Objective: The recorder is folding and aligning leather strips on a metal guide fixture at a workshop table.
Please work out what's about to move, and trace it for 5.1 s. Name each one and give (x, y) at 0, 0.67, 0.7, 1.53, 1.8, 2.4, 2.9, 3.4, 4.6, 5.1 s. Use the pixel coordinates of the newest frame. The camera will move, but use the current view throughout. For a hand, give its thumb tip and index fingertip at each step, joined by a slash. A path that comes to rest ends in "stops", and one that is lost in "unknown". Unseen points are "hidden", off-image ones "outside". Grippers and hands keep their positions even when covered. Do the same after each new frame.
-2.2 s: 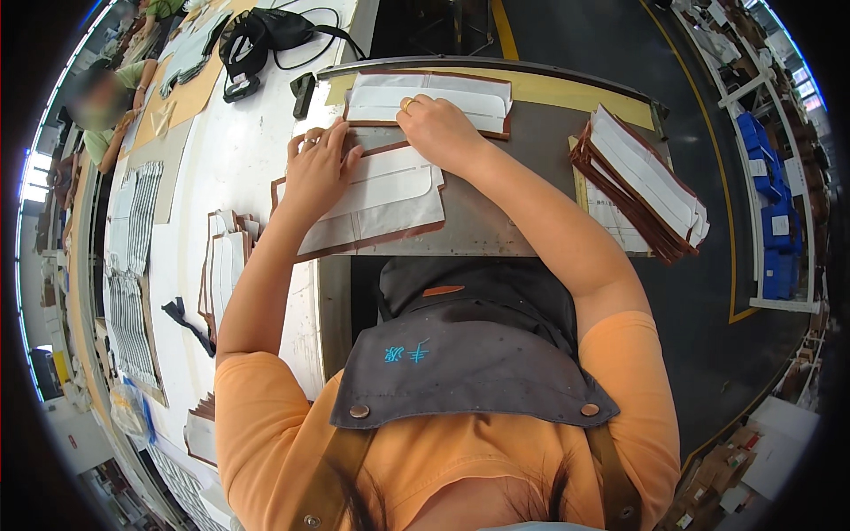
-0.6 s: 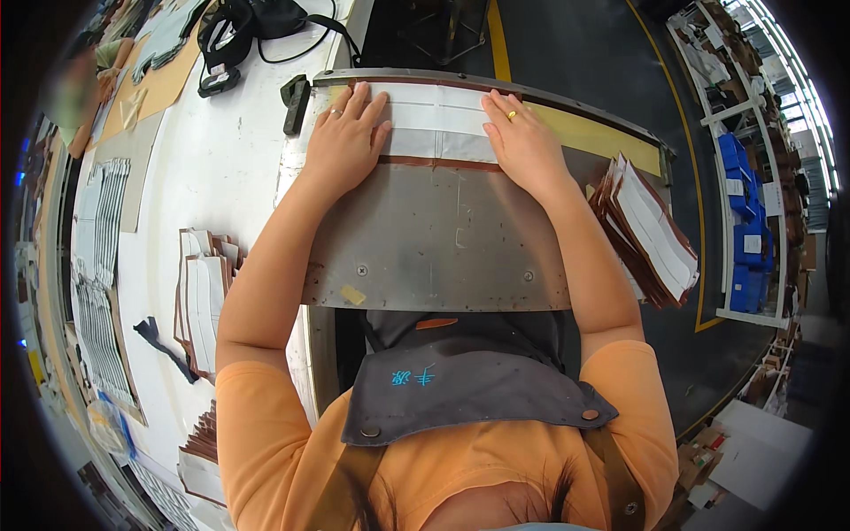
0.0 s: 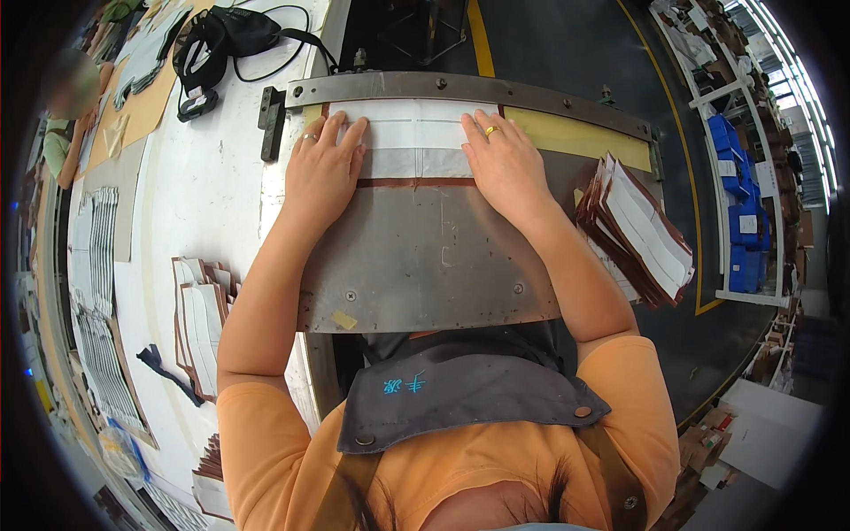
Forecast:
brown leather strip with white backing: (417, 142) (410, 149) (410, 148) (415, 150) (412, 151) (436, 104) (410, 136) (414, 138) stops
left hand: (356, 146)/(361, 119) (348, 140)/(348, 114) (346, 137)/(344, 110) (341, 128)/(341, 106) (340, 129)/(340, 104) (383, 137)/(388, 106) (386, 144)/(390, 115) (386, 143)/(393, 115) (378, 137)/(367, 108) (354, 127)/(340, 101)
right hand: (467, 147)/(471, 117) (464, 150)/(465, 121) (461, 149)/(462, 121) (482, 130)/(491, 122) (441, 126)/(444, 103) (434, 147)/(441, 171) (469, 145)/(468, 116) (482, 126)/(482, 105) (382, 115)/(368, 98) (464, 114)/(466, 112)

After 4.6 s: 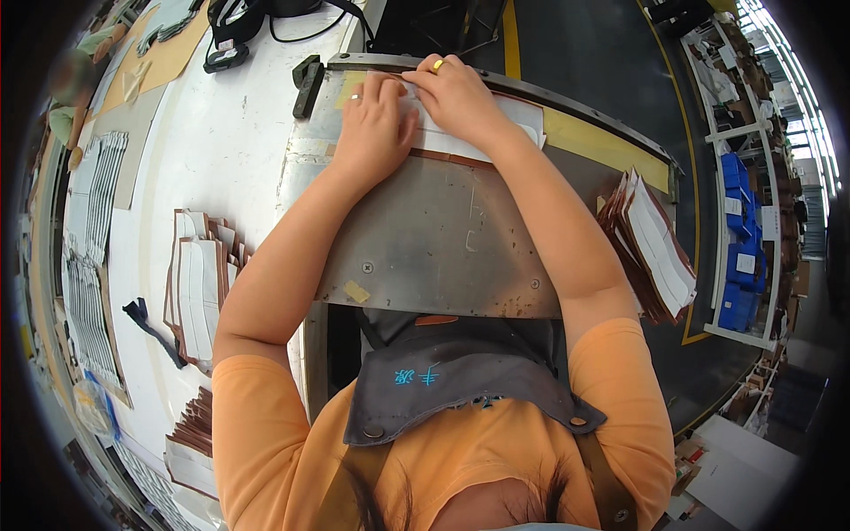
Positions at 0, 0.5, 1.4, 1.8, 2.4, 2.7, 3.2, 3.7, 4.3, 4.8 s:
brown leather strip with white backing: (452, 125) (450, 124) (450, 120) (446, 117) (446, 138) (772, 166) (654, 235) stops
bundle of white-backed leather strips: (202, 284) (202, 284) (202, 284) (202, 284) (202, 284) (202, 284) (209, 274) (204, 283) (120, 275) (199, 248)
left hand: (415, 113)/(408, 83) (391, 100)/(381, 71) (404, 136)/(410, 106) (304, 104)/(310, 86) (395, 109)/(393, 98) (275, 103)/(266, 64) (170, 309)/(163, 315) (187, 329)/(180, 340) (93, 331)/(87, 327) (182, 297)/(176, 298)
right hand: (422, 92)/(410, 74) (503, 107)/(504, 105) (467, 171)/(452, 149) (462, 157)/(460, 142) (511, 156)/(505, 135) (781, 241)/(789, 228) (654, 247)/(654, 229) (562, 244)/(555, 231) (566, 243)/(559, 229) (568, 242)/(561, 226)

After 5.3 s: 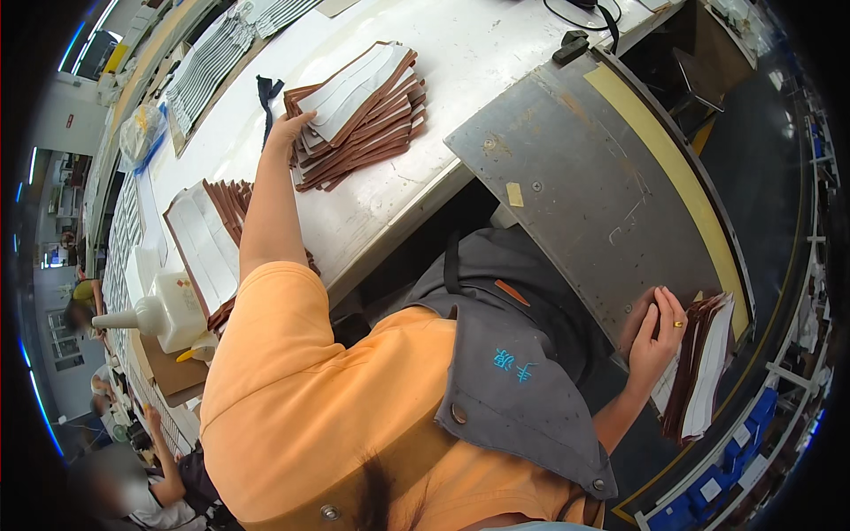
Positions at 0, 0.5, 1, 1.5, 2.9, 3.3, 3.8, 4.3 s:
bundle of white-backed leather strips: (352, 97) (319, 20) (534, 152) (540, 148) (555, 172) stops
brown leather strip with white backing: hidden hidden (546, 139) (557, 141) (652, 156) (641, 171) (650, 172) (648, 172)
left hand: (314, 115)/(306, 116) outside (483, 82)/(484, 43) (537, 245)/(558, 244) (613, 120)/(619, 95) (610, 140)/(618, 122) (622, 141)/(633, 117) (617, 138)/(628, 119)
right hand: (656, 308)/(659, 293) (659, 308)/(660, 293) (675, 243)/(679, 225) (640, 146)/(651, 123) (697, 198)/(707, 186) (672, 210)/(682, 192) (677, 211)/(690, 194) (670, 213)/(682, 195)

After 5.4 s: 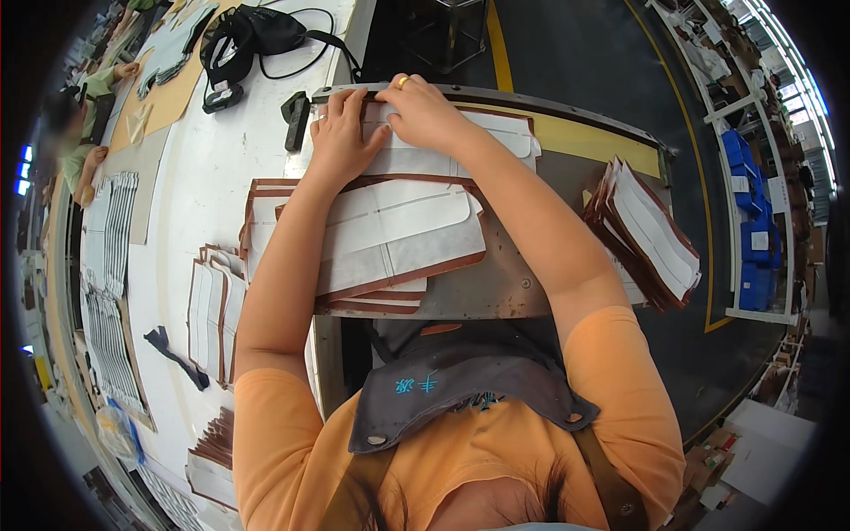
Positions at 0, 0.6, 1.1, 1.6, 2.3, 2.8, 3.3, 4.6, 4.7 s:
brown leather strip with white backing: (445, 143) (449, 145) (438, 147) (450, 26) (442, 135) (444, 136) (447, 140) (491, 120) (523, 122)
left hand: (383, 129)/(363, 89) (374, 128)/(370, 107) (367, 129)/(362, 103) (329, 86)/(304, 65) (420, 148)/(419, 118) (421, 148)/(423, 116) (418, 147)/(425, 117) (357, 98)/(348, 86) (354, 95)/(347, 84)
right hand: (384, 118)/(381, 99) (509, 130)/(514, 121) (425, 114)/(424, 103) (480, 21)/(486, 20) (483, 148)/(489, 123) (489, 144)/(492, 117) (491, 143)/(492, 116) (586, 129)/(591, 131) (622, 136)/(625, 136)

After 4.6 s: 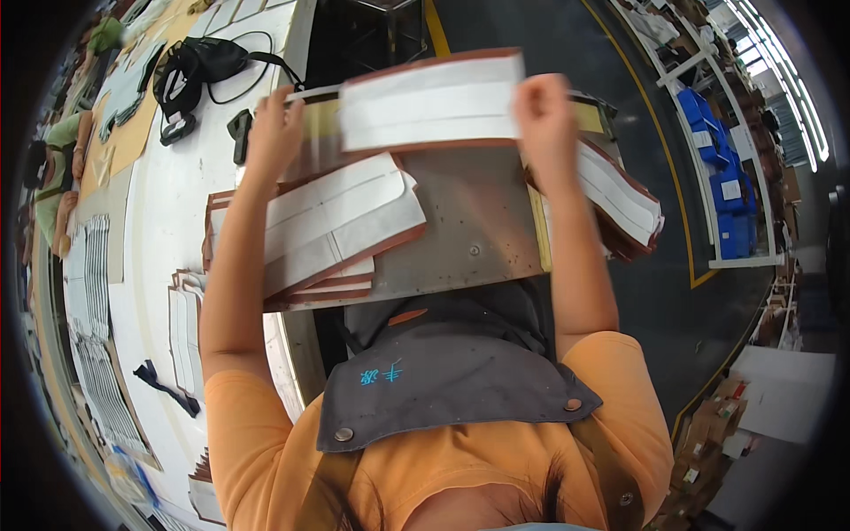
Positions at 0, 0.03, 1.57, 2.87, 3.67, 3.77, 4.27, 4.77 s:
brown leather strip with white backing: (432, 102) (461, 99) (609, 179) stops
brown leather strip with white backing: (327, 223) (327, 223) (396, 127) (389, 133) (387, 135) (385, 137) (399, 140) (394, 140)
left hand: (304, 100)/(295, 91) (300, 98)/(294, 90) (326, 131)/(323, 106) (331, 143)/(335, 119) (327, 129)/(316, 104) (324, 129)/(316, 115) (327, 125)/(325, 122) (322, 124)/(322, 108)
right hand: (524, 95)/(530, 97) (560, 96)/(564, 96) (469, 86)/(472, 83) (437, 133)/(437, 106) (335, 115)/(328, 102) (344, 116)/(338, 108) (444, 103)/(440, 100) (379, 117)/(384, 95)

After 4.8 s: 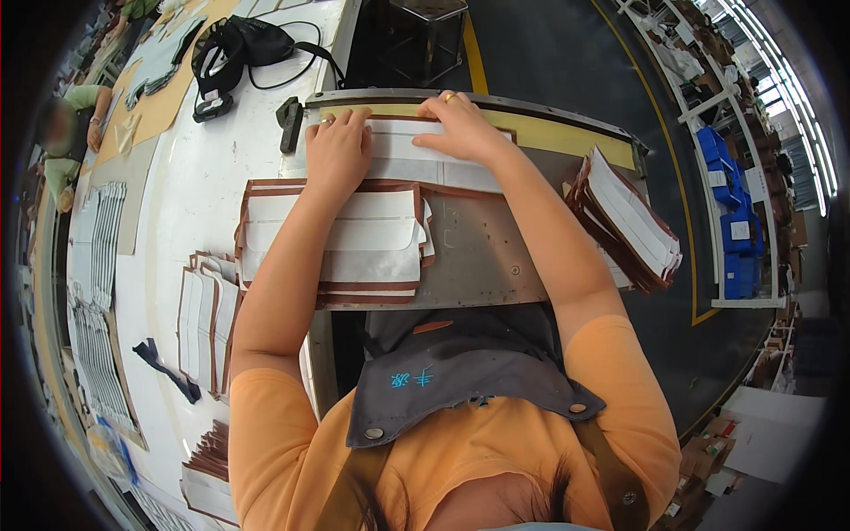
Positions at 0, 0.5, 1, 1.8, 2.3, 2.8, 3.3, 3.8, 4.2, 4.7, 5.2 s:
brown leather strip with white backing: (436, 155) (439, 102) (415, 141) (423, 142) (422, 140) (421, 140) (423, 137) (626, 207) stops
brown leather strip with white backing: hidden hidden hidden hidden hidden hidden hidden (387, 181) (398, 177) (436, 152) (445, 137)
left hand: (364, 131)/(365, 115) (355, 103)/(356, 76) (394, 143)/(398, 120) (399, 143)/(401, 122) (382, 132)/(365, 106) (378, 131)/(358, 108) (361, 120)/(345, 106) (376, 178)/(368, 175) (384, 138)/(384, 132) (366, 130)/(367, 108) (347, 114)/(351, 97)
right hand: (422, 131)/(428, 110) (462, 109)/(459, 112) (464, 152)/(462, 127) (471, 142)/(466, 120) (391, 123)/(376, 109) (482, 115)/(485, 113) (506, 125)/(517, 130) (681, 206)/(684, 203) (430, 147)/(433, 151) (500, 107)/(501, 113) (525, 103)/(525, 113)

